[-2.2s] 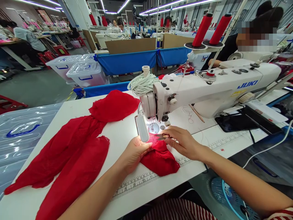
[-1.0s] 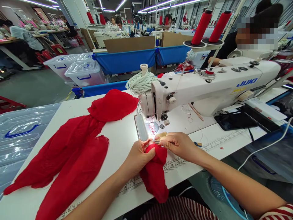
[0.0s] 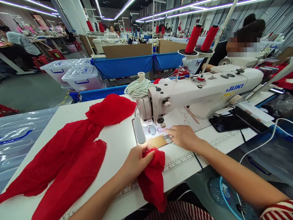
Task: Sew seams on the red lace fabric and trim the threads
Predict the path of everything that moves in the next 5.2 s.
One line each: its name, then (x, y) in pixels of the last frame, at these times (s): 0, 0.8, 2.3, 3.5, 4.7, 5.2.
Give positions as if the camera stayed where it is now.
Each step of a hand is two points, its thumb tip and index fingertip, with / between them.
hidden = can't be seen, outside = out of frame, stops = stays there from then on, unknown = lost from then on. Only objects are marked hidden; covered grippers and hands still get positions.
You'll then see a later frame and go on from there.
red lace fabric piece: (153, 177) (157, 161) (165, 162) (159, 164) (70, 140) (66, 144)
red lace fabric piece: (74, 177) (74, 177) (74, 177) (74, 177) (74, 177) (82, 173)
red-handled thread snips: (170, 136) (184, 126) stops
left hand: (155, 152)/(148, 159) (152, 141)/(151, 149) (157, 149)/(151, 162) (147, 140)/(144, 142) (90, 112)/(94, 113) (86, 193)/(72, 202)
right hand: (174, 135)/(166, 130) (158, 138)/(160, 144) (162, 133)/(164, 138) (163, 140)/(160, 145) (160, 151)/(156, 153) (156, 159)/(152, 160)

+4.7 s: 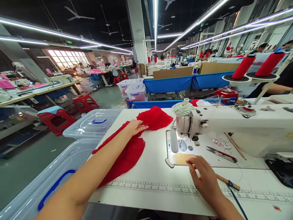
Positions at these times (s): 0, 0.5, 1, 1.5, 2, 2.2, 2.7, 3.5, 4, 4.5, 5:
red lace fabric piece: (126, 158) (131, 155) (163, 183) (175, 190) (192, 192) (192, 188) (191, 186) (192, 185) (191, 182) (186, 187) (187, 179)
red-handled thread snips: (223, 155) (223, 155) (223, 155) (223, 155) (223, 155) (223, 155) (223, 155) (223, 155) (222, 152) (186, 159) (207, 160)
wooden-handled awl: (225, 182) (225, 182) (225, 182) (225, 182) (225, 182) (225, 182) (225, 182) (222, 169) (234, 155) stops
left hand: (144, 116)/(145, 117) (135, 167)/(128, 167) (160, 174)/(163, 162) (176, 163)/(179, 168) (184, 168)/(184, 170) (187, 165)/(188, 171) (185, 162)/(184, 170) (183, 157)/(180, 166) (182, 155)/(181, 163) (183, 158)/(181, 165) (179, 152)/(173, 158)
right hand: (191, 164)/(186, 163) (186, 169)/(181, 168) (184, 166)/(177, 169) (184, 167)/(179, 167) (181, 163)/(181, 164) (183, 157)/(182, 158) (186, 150)/(185, 153) (219, 167)/(220, 168) (222, 155)/(222, 158) (188, 163)/(184, 156) (208, 165)/(204, 156)

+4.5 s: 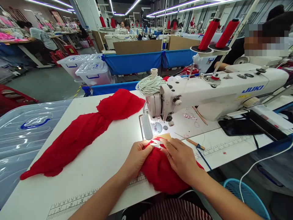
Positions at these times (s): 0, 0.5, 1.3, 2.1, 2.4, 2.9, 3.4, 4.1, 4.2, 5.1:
red lace fabric piece: (164, 170) (164, 161) (169, 157) (167, 162) (167, 162) (164, 163) (163, 162) (160, 165) (160, 163) (157, 167)
red-handled thread snips: (161, 144) (180, 139) (190, 127) (192, 129) (192, 129) (190, 130) (185, 135) (170, 145) (170, 144) (164, 149)
left hand: (158, 145)/(156, 153) (153, 140)/(147, 149) (158, 146)/(156, 147) (159, 144)/(155, 149) (161, 146)/(156, 150) (157, 142)/(149, 148) (155, 140)/(149, 148) (158, 144)/(153, 147) (158, 143)/(152, 146) (154, 141)/(148, 149)
right hand: (164, 148)/(159, 141) (182, 143)/(178, 135) (184, 135)/(177, 132) (169, 137)/(170, 141) (169, 138)/(170, 141) (193, 131)/(193, 129) (187, 139)/(186, 141) (170, 150)/(170, 157) (170, 148)/(169, 154) (163, 151)/(166, 160)

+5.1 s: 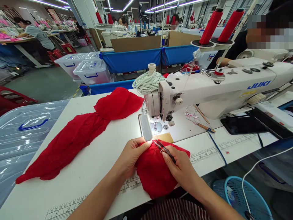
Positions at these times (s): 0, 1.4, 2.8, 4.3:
red lace fabric piece: (157, 170) (158, 171) (162, 170) (162, 174)
red-handled thread snips: (165, 151) (169, 150) (186, 141) (166, 146)
left hand: (153, 142)/(147, 151) (158, 145)/(160, 146) (158, 149)/(160, 149) (160, 153)/(152, 150)
right hand: (163, 152)/(167, 162) (163, 150)/(161, 150) (179, 141)/(180, 147) (158, 149)/(165, 154)

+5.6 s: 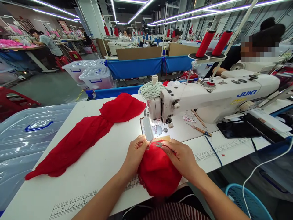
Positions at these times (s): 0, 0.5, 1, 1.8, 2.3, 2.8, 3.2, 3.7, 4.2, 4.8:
red lace fabric piece: (159, 170) (160, 168) (164, 168) (163, 174) (150, 156) (149, 156) (142, 164) (153, 179) (151, 179) (141, 162)
red-handled thread snips: (161, 145) (173, 145) (200, 140) stops
left hand: (150, 141)/(146, 149) (133, 130)/(136, 133) (143, 163)/(153, 155) (143, 178)/(152, 173) (141, 165)/(137, 157) (152, 170)/(155, 165) (156, 164)/(160, 159) (146, 156)/(141, 158) (150, 151)/(147, 154) (149, 164)/(147, 151)
right hand: (164, 146)/(159, 145) (172, 143)/(168, 141) (181, 148)/(173, 139) (185, 163)/(174, 159) (174, 159)/(167, 155) (179, 153)/(176, 153) (168, 162)/(174, 160) (174, 151)/(175, 150) (167, 162)/(172, 153) (160, 151)/(158, 154)

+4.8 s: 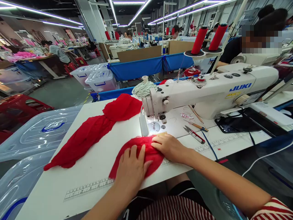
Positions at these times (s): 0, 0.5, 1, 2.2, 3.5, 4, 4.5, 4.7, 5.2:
red lace fabric piece: (139, 156) (147, 141) (147, 142) (150, 135) (150, 132) (151, 129) stops
left hand: (146, 157)/(144, 146) (146, 133)/(147, 128) (147, 133)/(150, 131) (150, 128)/(153, 124) (146, 140)/(153, 132) (147, 132)/(151, 126) unknown
right hand: (156, 146)/(154, 148) (155, 151)/(154, 138) (155, 147)/(158, 139) (164, 134)/(160, 130) (159, 139)/(157, 132) (161, 134)/(158, 129) (162, 135)/(161, 137) stops

